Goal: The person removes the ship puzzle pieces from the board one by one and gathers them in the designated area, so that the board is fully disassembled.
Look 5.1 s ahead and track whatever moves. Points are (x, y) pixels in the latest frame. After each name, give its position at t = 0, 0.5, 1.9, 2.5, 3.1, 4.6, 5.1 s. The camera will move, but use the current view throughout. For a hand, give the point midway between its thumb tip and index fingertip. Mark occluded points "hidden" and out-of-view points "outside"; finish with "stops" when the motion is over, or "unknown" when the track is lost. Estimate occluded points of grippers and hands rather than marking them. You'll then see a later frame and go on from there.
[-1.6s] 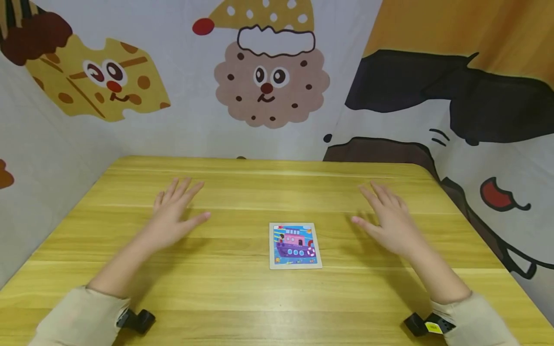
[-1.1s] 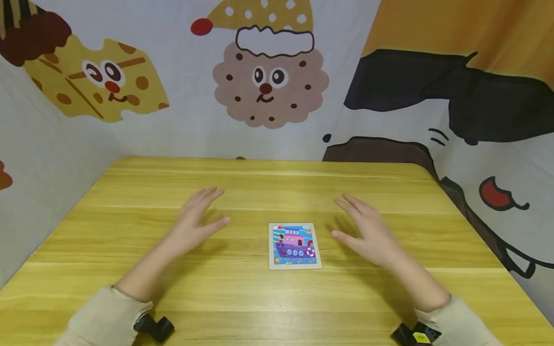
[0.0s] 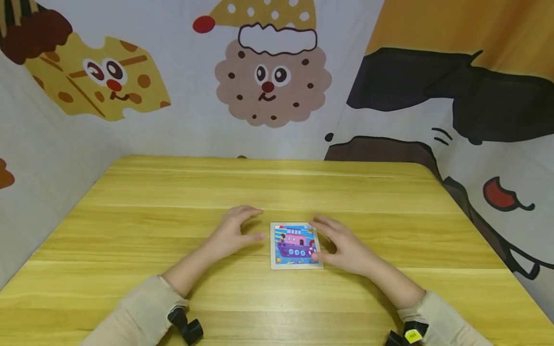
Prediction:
puzzle piece with blue stripes and a small figure: (280, 233) (280, 233) (280, 232) (281, 232) (280, 231) (281, 229) (271, 223)
left hand: (265, 225) (275, 230) (282, 234) (283, 235) (282, 234) (280, 229) (270, 221)

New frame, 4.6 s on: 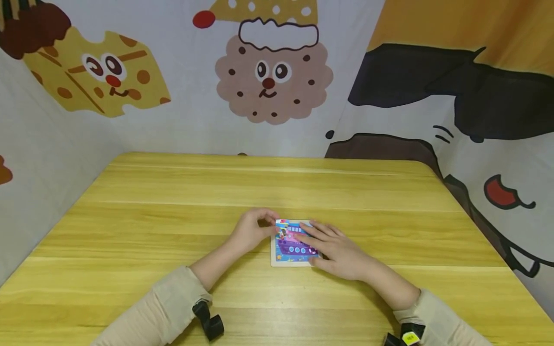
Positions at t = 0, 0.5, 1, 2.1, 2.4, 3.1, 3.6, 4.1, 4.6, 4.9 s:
puzzle piece with blue stripes and a small figure: (281, 227) (271, 221) (249, 216) (207, 211) (205, 214) stops
left hand: (281, 227) (270, 219) (247, 214) (204, 209) (202, 211) (203, 214) (203, 214) (204, 209) (226, 214) (241, 219)

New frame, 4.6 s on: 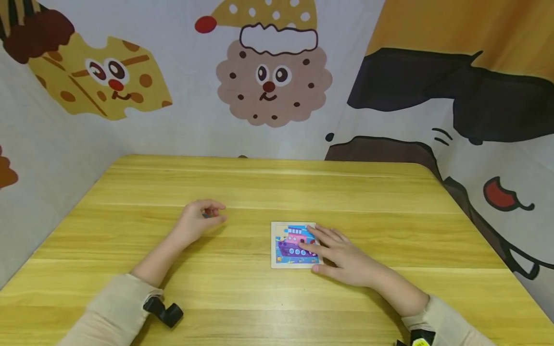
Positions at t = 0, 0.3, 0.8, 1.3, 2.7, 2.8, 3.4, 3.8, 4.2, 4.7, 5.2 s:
puzzle piece with ship cabin windows: (295, 231) (295, 231) (295, 231) (295, 231) (294, 230) (294, 230) (295, 229) (294, 229) (294, 229) (290, 225) (280, 218)
left hand: (226, 215) (242, 220) (262, 227) (277, 230) (289, 233) (289, 233) (289, 233) (289, 233) (287, 232) (282, 231) (271, 223)

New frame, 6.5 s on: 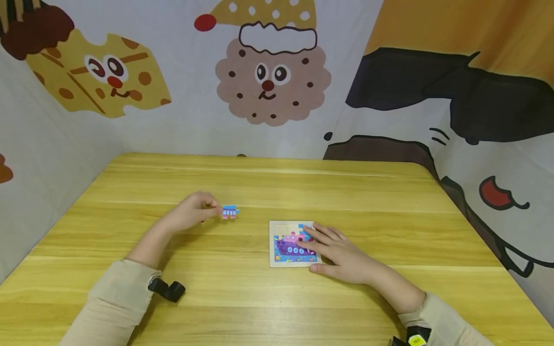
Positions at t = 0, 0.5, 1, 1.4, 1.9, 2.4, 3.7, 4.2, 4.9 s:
left hand: (222, 214) (220, 214) (219, 214) (218, 215) (220, 214) (224, 207) (267, 226) (285, 229) (302, 236)

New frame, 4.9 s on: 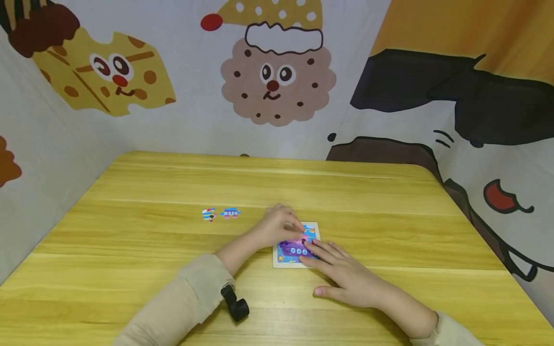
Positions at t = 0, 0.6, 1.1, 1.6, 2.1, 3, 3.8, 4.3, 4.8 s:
puzzle piece with blue sky and white cloud: (310, 232) (310, 231) (310, 230) (309, 230) (309, 229) (279, 217) (255, 209) stops
left hand: (306, 236) (307, 237) (307, 236) (309, 231) (308, 225) (279, 213) (253, 205) stops

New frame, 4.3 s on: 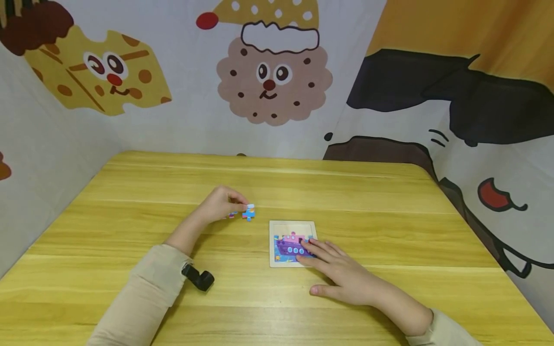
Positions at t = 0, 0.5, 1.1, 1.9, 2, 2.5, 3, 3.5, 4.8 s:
left hand: (249, 208) (250, 209) (250, 210) (257, 213) (259, 215) (276, 235) (280, 244) stops

